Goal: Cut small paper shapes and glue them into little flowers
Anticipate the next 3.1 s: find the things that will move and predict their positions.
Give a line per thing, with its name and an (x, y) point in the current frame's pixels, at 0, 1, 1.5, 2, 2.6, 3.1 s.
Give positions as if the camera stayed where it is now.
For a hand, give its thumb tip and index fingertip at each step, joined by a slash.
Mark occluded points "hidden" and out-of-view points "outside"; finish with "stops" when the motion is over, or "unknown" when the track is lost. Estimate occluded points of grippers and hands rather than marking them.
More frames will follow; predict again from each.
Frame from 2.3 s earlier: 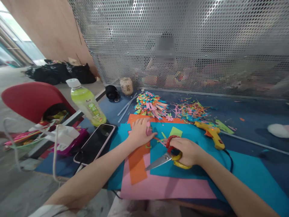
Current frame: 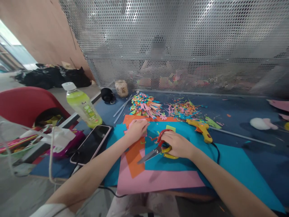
scissors with yellow and red handles: (159, 150) (177, 131) (178, 124) (172, 126) (174, 126) (177, 134)
bunch of colored paper scraps: (147, 125) (176, 106) hidden hidden hidden hidden
left hand: (148, 125)/(147, 129) (178, 109)/(177, 103) (154, 117)/(157, 112) (144, 135)/(150, 131) (145, 135)/(150, 130) (152, 127)/(151, 122)
right hand: (164, 147)/(160, 142) (178, 132)/(178, 127) (177, 128)/(179, 124) (172, 130)/(172, 124) (173, 130)/(174, 124) (168, 135)/(171, 132)

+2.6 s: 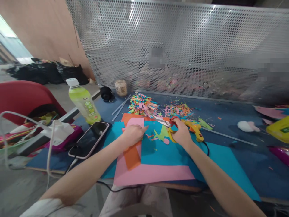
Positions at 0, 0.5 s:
scissors with yellow and red handles: (169, 125) (171, 132)
left hand: (142, 132)/(147, 128) (149, 123)/(149, 119)
right hand: (169, 129)/(170, 123) (164, 132)/(167, 129)

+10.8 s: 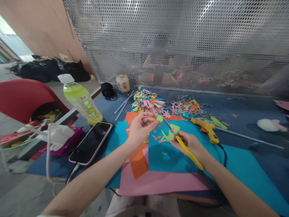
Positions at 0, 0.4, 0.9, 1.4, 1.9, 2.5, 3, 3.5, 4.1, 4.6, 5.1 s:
scissors with yellow and red handles: (177, 137) (177, 137) (177, 137) (177, 137) (177, 137) (177, 137) (177, 137) (176, 137) (179, 133) (196, 122) (183, 128)
left hand: (160, 121)/(154, 116) (158, 120)/(153, 115) (161, 122)/(158, 121) (158, 120)/(157, 118) (159, 121)/(158, 120) (158, 121)/(157, 119) (157, 119)/(157, 118) (157, 120)/(157, 119) (157, 120)/(156, 118) stops
right hand: (169, 142)/(177, 144) (169, 141)/(177, 143) (169, 142)/(177, 143) (169, 141)/(177, 143) (169, 141)/(177, 143) (170, 142)/(177, 143) (169, 143)/(178, 144) (169, 142)/(178, 143) (171, 137)/(179, 139) (194, 116)/(188, 129) (181, 126)/(177, 137)

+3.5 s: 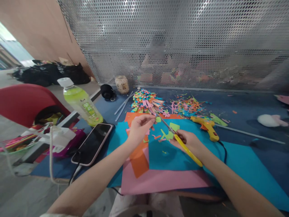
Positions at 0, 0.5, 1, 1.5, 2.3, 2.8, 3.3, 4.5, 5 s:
scissors with yellow and red handles: (176, 136) (178, 131) (194, 120) (182, 126) (176, 136) stops
left hand: (156, 119)/(156, 118) (156, 119)/(154, 117) (156, 119)/(154, 117) (157, 121)/(154, 117) (156, 121)/(153, 117) (158, 122)/(154, 118) (161, 123)/(155, 120) (156, 119)/(152, 118) (158, 121)/(154, 121)
right hand: (168, 141)/(178, 142) (170, 135)/(178, 138) (192, 114)/(187, 127) (179, 125)/(176, 136) (169, 141)/(175, 142) stops

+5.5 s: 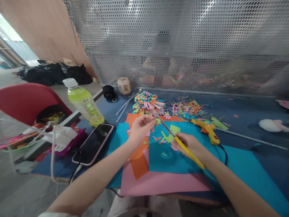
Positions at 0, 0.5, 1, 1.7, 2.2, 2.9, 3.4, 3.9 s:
scissors with yellow and red handles: (177, 138) (178, 137) (177, 138) (177, 138) (177, 139) (177, 137) (185, 129) (181, 135)
small round green paper piece: (158, 121) (158, 120) (159, 122) (160, 122) (159, 122) (158, 122) (158, 122) (166, 132)
left hand: (157, 121)/(154, 120) (157, 121)/(155, 119) (158, 123)/(156, 118) (158, 123)/(155, 119) (158, 122)/(155, 119) (156, 121)/(153, 118) (157, 123)/(153, 117) (166, 133)/(162, 125)
right hand: (170, 143)/(178, 145) (170, 142)/(178, 143) (170, 142)/(177, 144) (170, 142)/(178, 144) (170, 143)/(178, 145) (170, 139)/(180, 143) (178, 129)/(184, 132) (170, 140)/(176, 136)

